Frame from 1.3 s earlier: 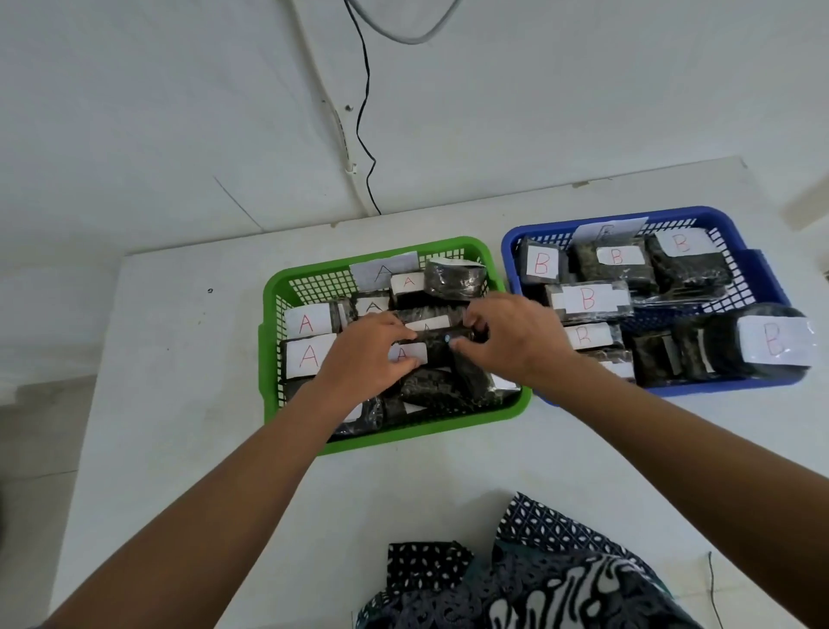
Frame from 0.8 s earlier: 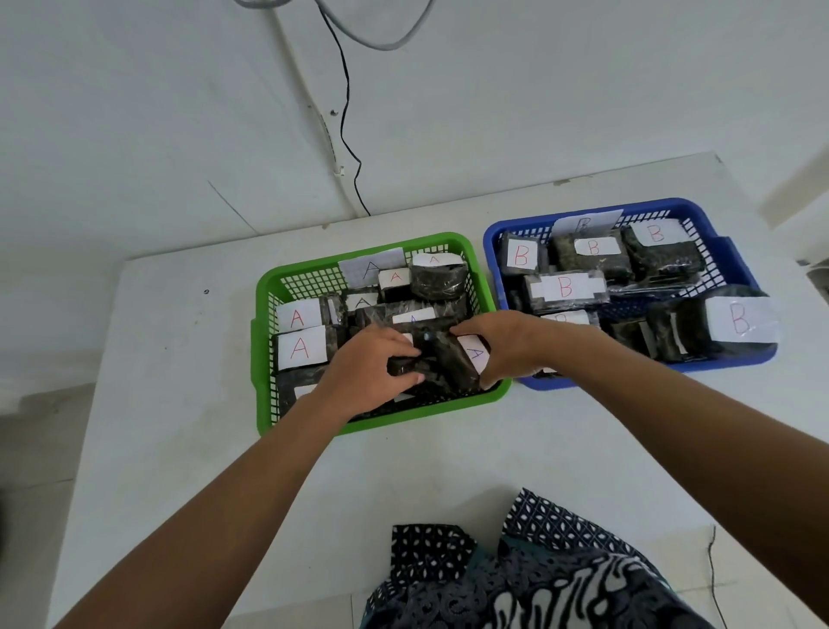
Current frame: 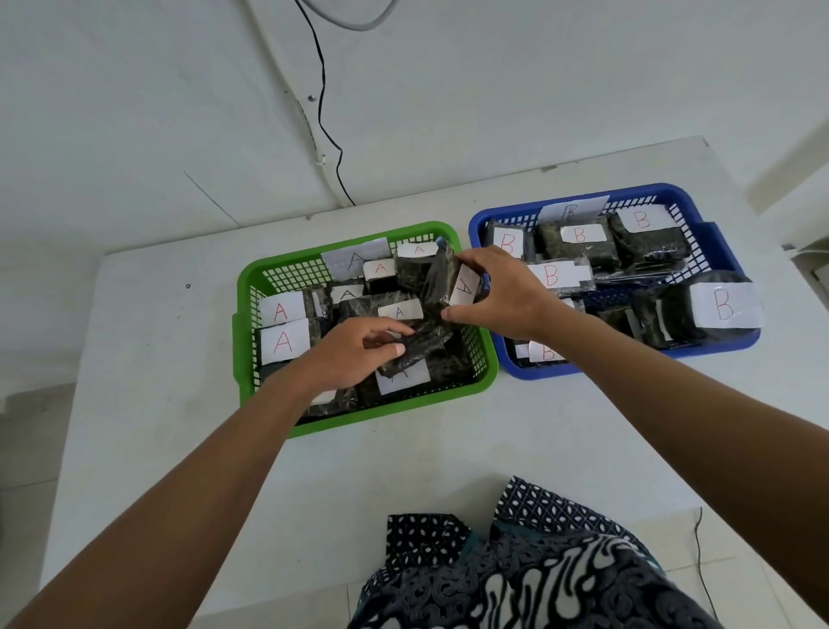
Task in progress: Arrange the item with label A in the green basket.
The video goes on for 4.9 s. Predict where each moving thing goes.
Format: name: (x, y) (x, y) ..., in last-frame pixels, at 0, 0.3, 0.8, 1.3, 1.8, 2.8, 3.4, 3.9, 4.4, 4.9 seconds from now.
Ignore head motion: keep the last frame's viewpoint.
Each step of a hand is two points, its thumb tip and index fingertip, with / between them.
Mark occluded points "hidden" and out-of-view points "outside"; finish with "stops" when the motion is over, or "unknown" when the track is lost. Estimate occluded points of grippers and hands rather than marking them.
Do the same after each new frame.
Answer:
black packet with wide blue A label: (452, 281) (446, 321) (439, 359) (439, 359) (434, 346) (412, 376) stops
black packet with small square A label: (414, 346) (382, 343) (368, 319) (411, 292) (414, 297) (402, 300) (388, 291) (372, 286) stops
rounded black packet with red A label: (417, 265) (417, 265) (417, 265) (417, 265) (417, 265) (417, 265) (412, 250) (407, 254) (331, 318) (342, 298)
long black packet with narrow red A label: (391, 310) (391, 310) (391, 310) (382, 342) (384, 336) (391, 341) stops
left hand: (403, 348)/(418, 335) (369, 322)/(379, 329) (339, 294)/(354, 310) (377, 359)/(373, 316) (374, 350)/(370, 312) (376, 352)/(376, 316) (393, 312)/(386, 279) (251, 309)/(229, 282) (245, 322)/(231, 297) (245, 322)/(232, 296)
right hand: (442, 311)/(456, 256) (454, 355)/(433, 286) (388, 310)/(386, 290) (425, 280)/(435, 265) (416, 355)/(439, 324) (420, 303)/(421, 287) (405, 266)/(422, 244) (391, 275)/(417, 239) (313, 350)/(335, 280) (323, 323)/(345, 267)

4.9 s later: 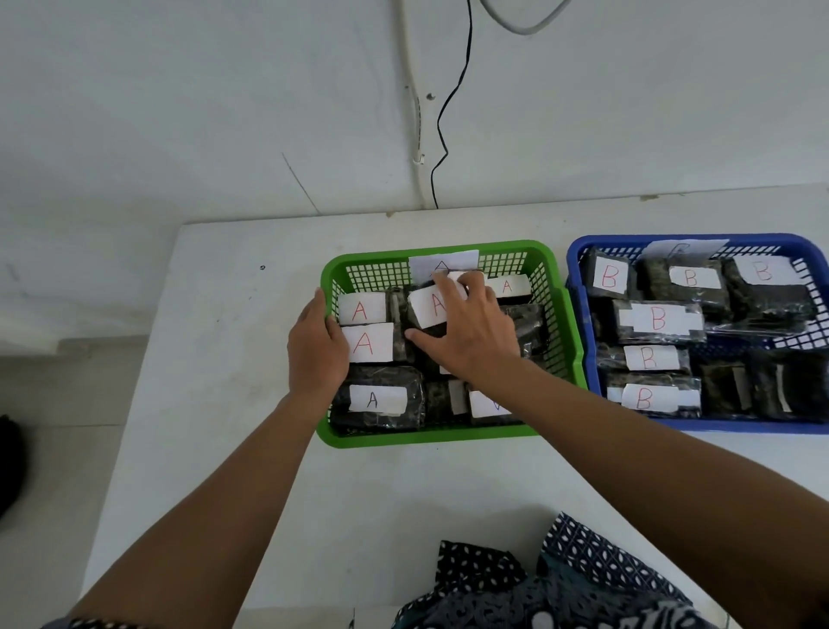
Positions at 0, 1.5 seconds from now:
black packet with small square A label: (521, 322) (527, 367)
rounded black packet with red A label: (434, 310) (463, 312)
right hand: (408, 332)/(437, 276) (531, 377)/(508, 329)

